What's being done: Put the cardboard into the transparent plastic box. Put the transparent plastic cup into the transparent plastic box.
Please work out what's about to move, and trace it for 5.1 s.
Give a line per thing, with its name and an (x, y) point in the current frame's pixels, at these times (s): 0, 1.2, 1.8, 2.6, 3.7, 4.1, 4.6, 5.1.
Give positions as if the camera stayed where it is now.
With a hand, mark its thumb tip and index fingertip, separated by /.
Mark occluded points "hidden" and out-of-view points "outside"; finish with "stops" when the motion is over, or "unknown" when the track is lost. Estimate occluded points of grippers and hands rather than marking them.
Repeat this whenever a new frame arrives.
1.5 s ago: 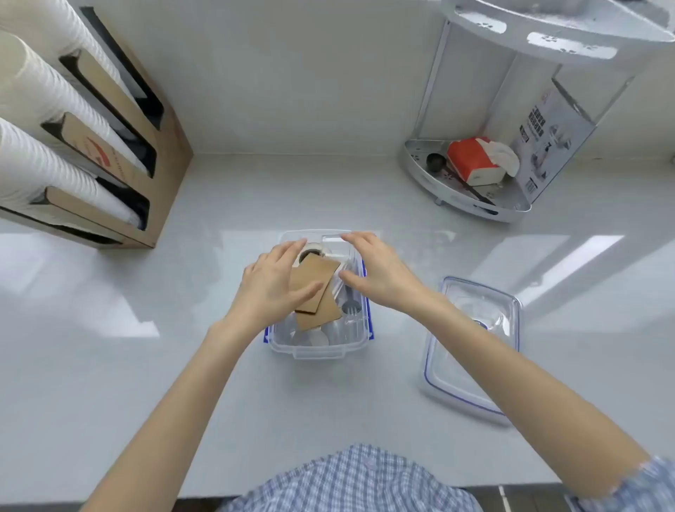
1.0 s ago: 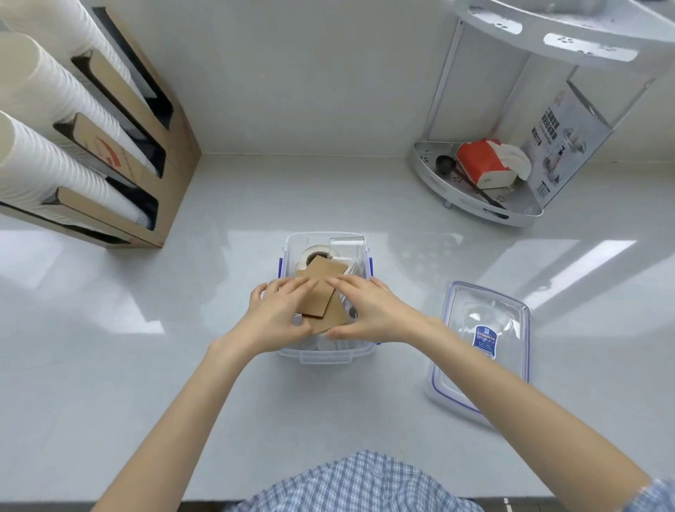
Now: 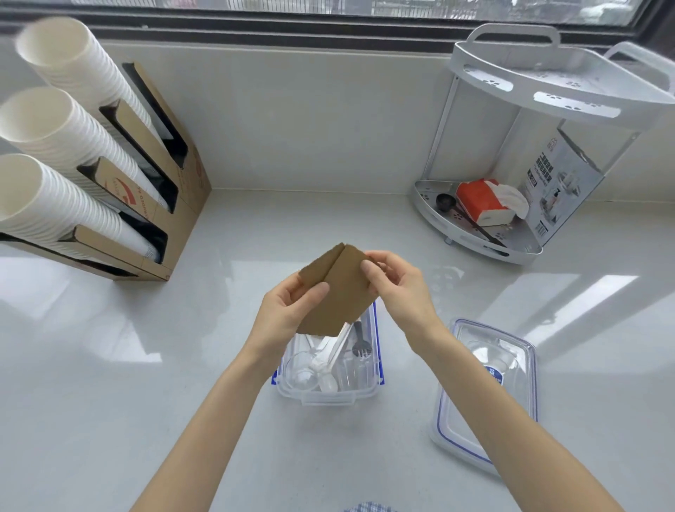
brown cardboard sleeves: (335, 289) (329, 289) (318, 298) (274, 327) (293, 347) (294, 366) stops
small clear plastic cup: hidden hidden hidden (348, 285) (348, 285) (361, 291) (383, 290) (338, 300)
left hand: (326, 284)/(333, 274) (301, 264)/(308, 252) (314, 280)/(316, 265) (268, 309)/(271, 294) (293, 324)/(278, 295) (333, 291)/(329, 256) (354, 294)/(353, 258) (348, 318)/(338, 287)
right hand: (363, 261)/(356, 260) (366, 254)/(362, 248) (326, 261)/(336, 256) (316, 340)/(306, 341) (332, 327)/(323, 327) (376, 285)/(365, 283) (401, 280)/(392, 279) (366, 277)/(360, 284)

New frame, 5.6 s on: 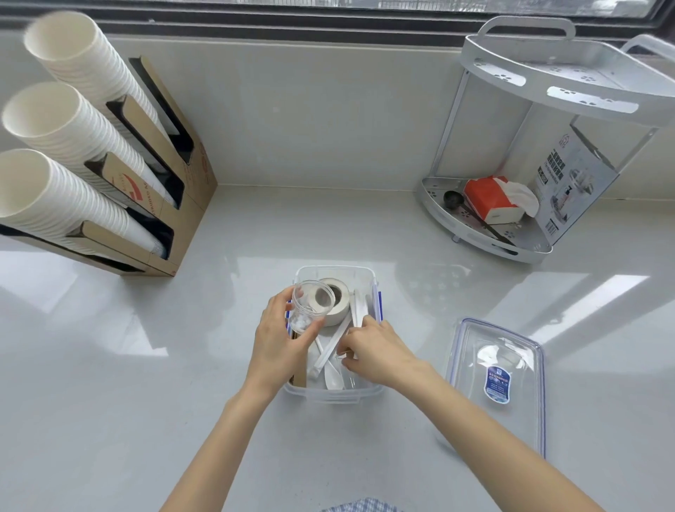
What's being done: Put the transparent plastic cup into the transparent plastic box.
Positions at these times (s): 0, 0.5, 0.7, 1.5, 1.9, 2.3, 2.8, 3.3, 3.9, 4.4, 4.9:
small clear plastic cup: (310, 305) (307, 305) (326, 307) (300, 309) (297, 311) (294, 309) (309, 312) (326, 324) (319, 346) (317, 357) (317, 359)
small clear plastic cup: (358, 327) (356, 275) (336, 277) (299, 301) (295, 304) (292, 302) (308, 305) (326, 319) (319, 341) (317, 351) (317, 354)
white plastic spoon: (330, 369) (330, 369) (330, 369) (330, 369) (331, 369) (332, 368) (345, 370) (334, 370) stops
paper-wrapped straws: (356, 314) (356, 314) (356, 314) (356, 314) (356, 314) (345, 304) (351, 308) (356, 336) stops
left hand: (323, 317)/(306, 285) (320, 317)/(302, 286) (337, 320)/(322, 289) (314, 310)/(289, 277) (307, 311)/(281, 279) (305, 306)/(277, 275) (322, 310)/(294, 275) (334, 320)/(313, 289) (326, 338)/(317, 309) (323, 323)/(320, 301) (323, 314)/(311, 281)
right hand: (346, 350)/(340, 347) (374, 268)/(365, 268) (349, 277)/(342, 276) (344, 323)/(334, 320) (314, 341)/(325, 328) (330, 327)/(337, 331) (358, 327)/(355, 315) (341, 319)/(331, 311) (325, 336)/(327, 338) (344, 308)/(338, 298) (337, 308)/(333, 281)

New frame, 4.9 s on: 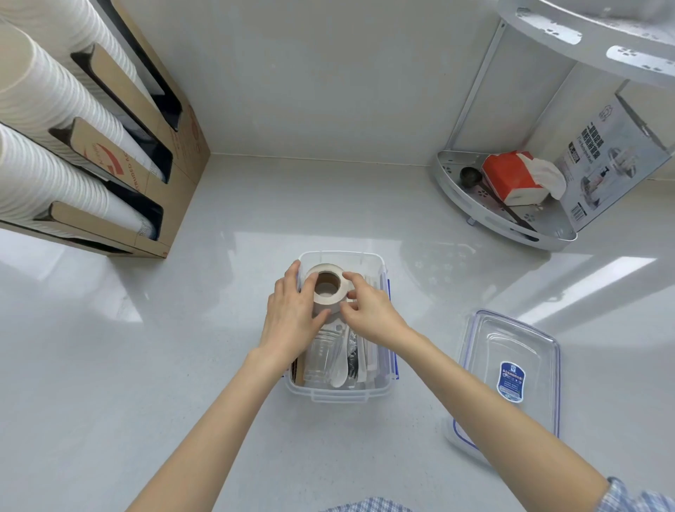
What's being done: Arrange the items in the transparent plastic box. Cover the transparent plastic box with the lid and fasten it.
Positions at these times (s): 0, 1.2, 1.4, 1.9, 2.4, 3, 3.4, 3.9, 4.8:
paper-wrapped straws: (368, 352) (368, 352) (368, 352) (373, 332) (378, 329) (370, 329) stops
left hand: (328, 306)/(315, 269) (348, 330)/(344, 308) (351, 328)/(344, 310) (351, 330)/(355, 327) (354, 335)/(363, 318) (354, 328)/(353, 316) (364, 325)/(369, 308) (347, 307)/(355, 292) (484, 403)/(469, 360)
right hand: (344, 300)/(340, 270) (384, 305)/(384, 298) (384, 305)/(384, 298) (385, 306)/(384, 299) (386, 306)/(384, 299) (385, 306)/(384, 299) (385, 305)/(384, 300) (413, 308)/(411, 298) (542, 422)/(562, 407)

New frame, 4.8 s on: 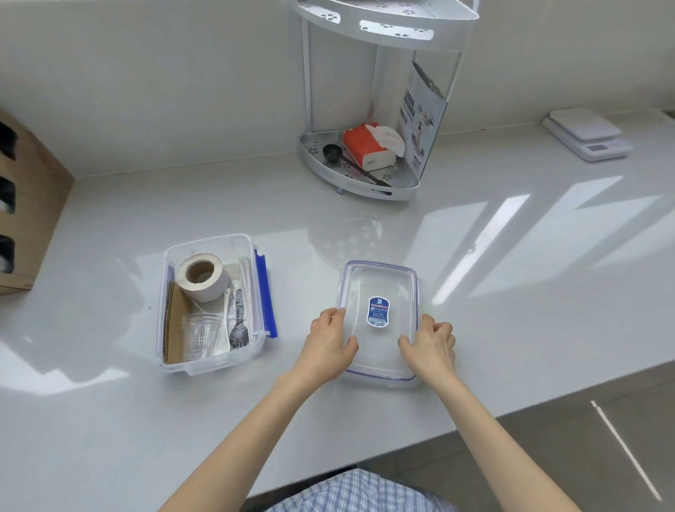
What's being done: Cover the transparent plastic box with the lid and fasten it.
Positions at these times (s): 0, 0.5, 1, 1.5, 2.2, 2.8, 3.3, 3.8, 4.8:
clear lid with blue trim: (378, 321) (363, 309) (253, 272) (203, 298) stops
left hand: (351, 333)/(339, 304) (338, 323)/(321, 291) (214, 292)/(196, 263) (169, 330)/(156, 305) (173, 302)/(164, 279) (172, 294)/(163, 277) (171, 294)/(162, 278) (176, 294)/(152, 296) (167, 291)/(175, 307)
right hand: (405, 336)/(423, 321) (395, 317)/(402, 306) (303, 275)/(304, 255) (249, 300)/(253, 275) (240, 282)/(250, 249) (243, 281)/(283, 274) (242, 277)/(266, 264) stops

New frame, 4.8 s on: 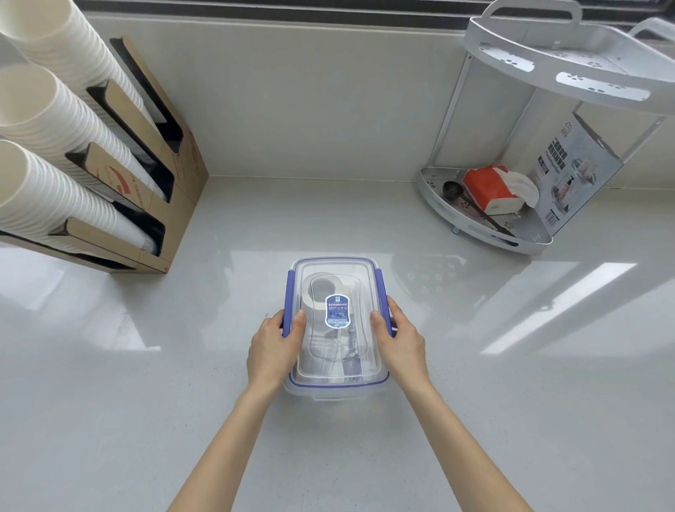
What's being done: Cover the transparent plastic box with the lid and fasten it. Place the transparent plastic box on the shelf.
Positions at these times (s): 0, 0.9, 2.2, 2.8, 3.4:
clear plastic box with blue latches: (336, 330) (409, 281) outside (602, 31) (615, 26)
clear lid with blue trim: (336, 321) (409, 261) outside (608, 1) outside
left hand: (299, 307)/(301, 323) (365, 276)/(375, 275) outside (593, 4)/(580, 28) outside
right hand: (373, 310)/(386, 293) (463, 262)/(464, 244) outside outside outside

